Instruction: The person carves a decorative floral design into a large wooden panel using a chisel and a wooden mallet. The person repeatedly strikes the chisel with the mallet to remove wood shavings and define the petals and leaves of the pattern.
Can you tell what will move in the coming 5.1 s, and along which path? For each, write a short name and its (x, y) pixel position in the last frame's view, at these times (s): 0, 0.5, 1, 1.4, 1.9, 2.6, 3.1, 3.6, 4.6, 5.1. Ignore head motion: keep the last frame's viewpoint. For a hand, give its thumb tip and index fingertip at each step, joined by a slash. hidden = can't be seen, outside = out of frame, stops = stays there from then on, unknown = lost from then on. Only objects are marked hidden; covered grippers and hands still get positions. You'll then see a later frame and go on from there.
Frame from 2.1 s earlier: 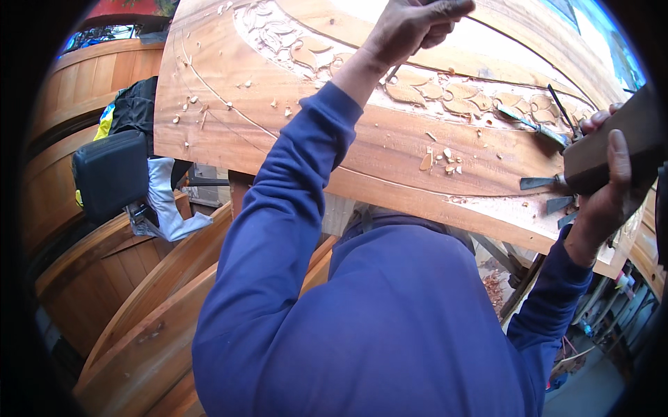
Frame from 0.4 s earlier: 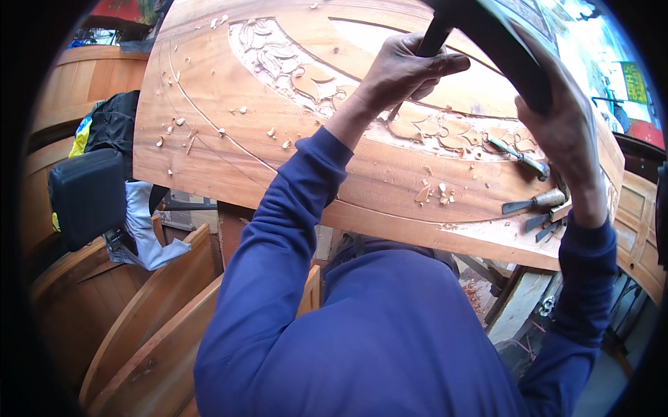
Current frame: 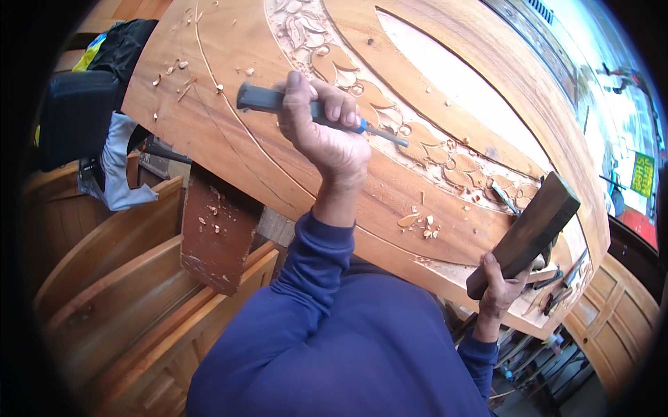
dark wooden block mallet: (525, 236) (549, 208) (622, 134) (338, 37) (618, 97) (470, 19) hidden (506, 47) (627, 88) (620, 138)
narrow chisel with dark handle and blue collar: (318, 113) (327, 131) (346, 110) (360, 96) (345, 120) (391, 43) (408, 54) (419, 67) (445, 73) (451, 75)
left hand: (282, 73)/(316, 90) (278, 106)/(307, 121) (323, 70)/(349, 99) (367, 66)/(373, 70) (345, 65)/(363, 95) (428, 27)/(418, 56) (456, 30)/(432, 63) (480, 65)/(466, 89) (507, 104)/(478, 111) (508, 94)/(482, 107)
right hand: (492, 257)/(520, 239) (510, 245)/(543, 219) (560, 173)/(599, 120) (498, 70)/(442, 7) unknown

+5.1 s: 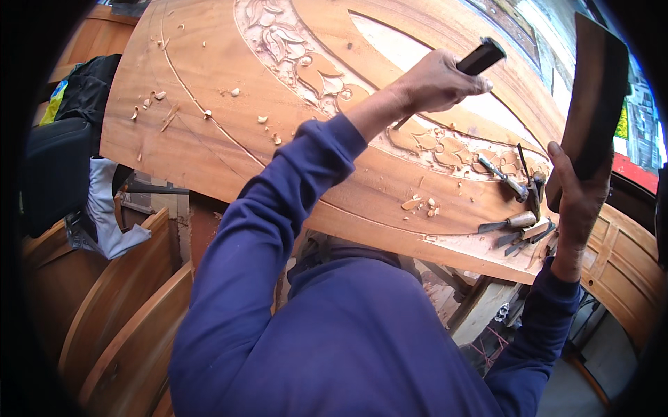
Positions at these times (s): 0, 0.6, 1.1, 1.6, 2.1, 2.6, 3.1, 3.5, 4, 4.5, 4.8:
dark wooden block mallet: (591, 109) (624, 185) (539, 68) (528, 237) (525, 244) (533, 260) (540, 266) (543, 270) (538, 269) (561, 216) (570, 163)
narrow chisel with dark handle and blue collar: (451, 81) (447, 84) (452, 92) (355, 115) (446, 183) (497, 214) (502, 206) stops
wide flat chisel with round wooden handle: (508, 223) (508, 223) (508, 223) (508, 223) (508, 223) (508, 223) (508, 223) (500, 217) (500, 215) (361, 142) (366, 151)
left hand: (489, 83)/(468, 97) (490, 98)/(462, 106) (483, 114)/(452, 106) (401, 108)/(383, 94) (472, 187)/(457, 153) (515, 235)/(520, 218) (512, 194)/(521, 181) (523, 243)/(529, 234) (520, 229)/(527, 219) (389, 145)/(390, 148) (365, 157)/(373, 149)
right hand: (557, 150)/(589, 125) (612, 177)/(622, 166) (540, 139)/(557, 82) (501, 247)/(523, 236) (500, 263)/(523, 247) (513, 270)/(525, 261) (522, 272)/(535, 263) (525, 274)/(539, 267) (523, 274)/(533, 265) (537, 237)/(554, 218) (539, 201)/(559, 168)

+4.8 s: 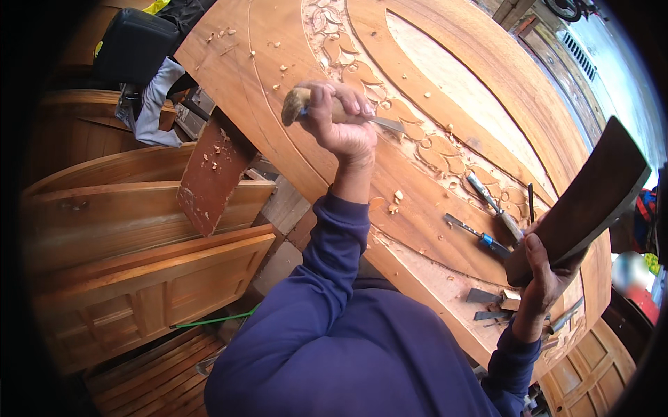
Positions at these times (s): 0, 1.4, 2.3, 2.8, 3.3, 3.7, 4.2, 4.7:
dark wooden block mallet: (582, 203) (362, 72) outside (470, 34) (429, 67) (398, 94) hidden (431, 107)
wide flat chisel with round wooden handle: (342, 113) hidden (361, 94) (363, 89) (368, 95) (378, 85) (391, 73) (397, 79)
left hand: (309, 86)/(330, 93) (396, 78)/(383, 65) (383, 79)/(370, 78) (384, 59)/(374, 76) (395, 76)/(384, 83) (403, 88)/(395, 78) (422, 67)/(411, 84) (444, 114)/(433, 102)
right hand: (529, 241)/(569, 212) (467, 62)/(368, 38) (490, 77)/outside (528, 117)/(529, 36) unknown

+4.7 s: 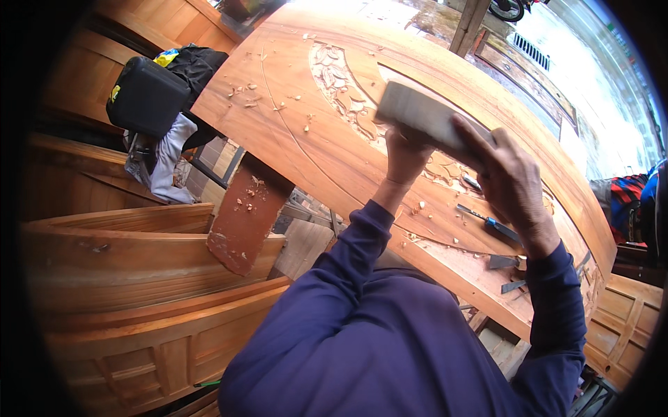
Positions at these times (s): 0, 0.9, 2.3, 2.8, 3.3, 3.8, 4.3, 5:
dark wooden block mallet: (436, 125) (625, 142) (511, 265) (522, 249) (617, 145) (439, 87) (572, 109) (483, 128)
wide flat chisel with round wooden handle: (401, 120) (408, 128) (404, 99) (399, 99) (401, 106) (414, 119) (415, 107) (430, 127)
left hand: (439, 133)/(430, 126) (433, 122)/(428, 127) (403, 63)/(411, 73) (395, 62)/(405, 75) (419, 100)/(413, 92) (436, 111)/(430, 106) (431, 100)/(428, 100) (454, 137)/(448, 126)
right hand: (488, 157)/(478, 107) (572, 139)/(609, 109) (470, 292)/(498, 278) (479, 280)/(500, 266) (614, 133)/(611, 125) (485, 135)/(462, 80) (551, 162)/(580, 126) (500, 177)/(507, 128)

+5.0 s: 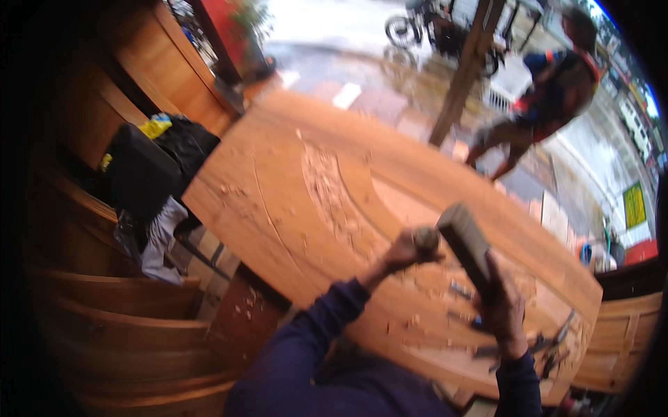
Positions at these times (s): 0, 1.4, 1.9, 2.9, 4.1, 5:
dark wooden block mallet: (469, 250) hidden (470, 228) (442, 234) (579, 250) (425, 354)
wide flat chisel with round wooden handle: (420, 246) (413, 230) (429, 226) (417, 242) (415, 236) (399, 246)
left hand: (441, 255)/(436, 243) (438, 224)/(431, 226) (453, 224)/(449, 224) (437, 251)/(434, 244) (432, 241)/(425, 240) (419, 251)/(407, 251)
right hand: (483, 291)/(491, 252) (533, 241)/(552, 207) (491, 273)/(496, 233) (468, 283)/(465, 242) (552, 242)/(564, 217) (425, 380)/(447, 359)

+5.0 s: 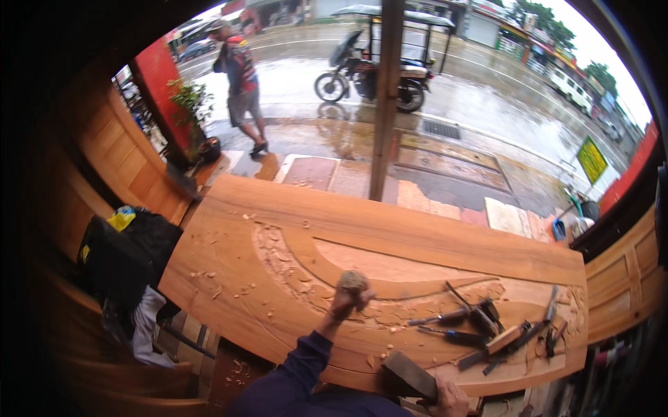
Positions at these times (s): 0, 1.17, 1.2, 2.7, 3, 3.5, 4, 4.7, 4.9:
dark wooden block mallet: (413, 379) (420, 377) (420, 375) (443, 385) (443, 385) (416, 378) (462, 358) (440, 363) (439, 361)
narrow chisel with dark handle and blue collar: (454, 336) (454, 336) (454, 336) hidden (488, 348) stops
wide flat chisel with round wooden handle: (353, 292) (311, 347) (311, 345) (503, 322) (492, 318) (348, 353) (333, 347) (332, 335) (328, 335)
silver-bladed gouge with brown handle: (440, 319) (440, 319) (440, 319) hidden (501, 329) stops
left hand: (372, 291)/(362, 294) (336, 340)/(321, 319) (337, 337)/(323, 317) (504, 325)/(506, 315) (498, 320)/(502, 305) (372, 354)/(353, 328) (354, 350)/(343, 319) (351, 345)/(339, 318) (347, 343)/(337, 321)
right hand: (422, 402)/(436, 378) (447, 388)/(454, 370) (449, 385)/(458, 367) (518, 324)/(526, 304) (524, 324)/(536, 310) (435, 395)/(448, 368) (433, 384)/(452, 366) (420, 364)/(438, 358) (419, 364)/(436, 358)

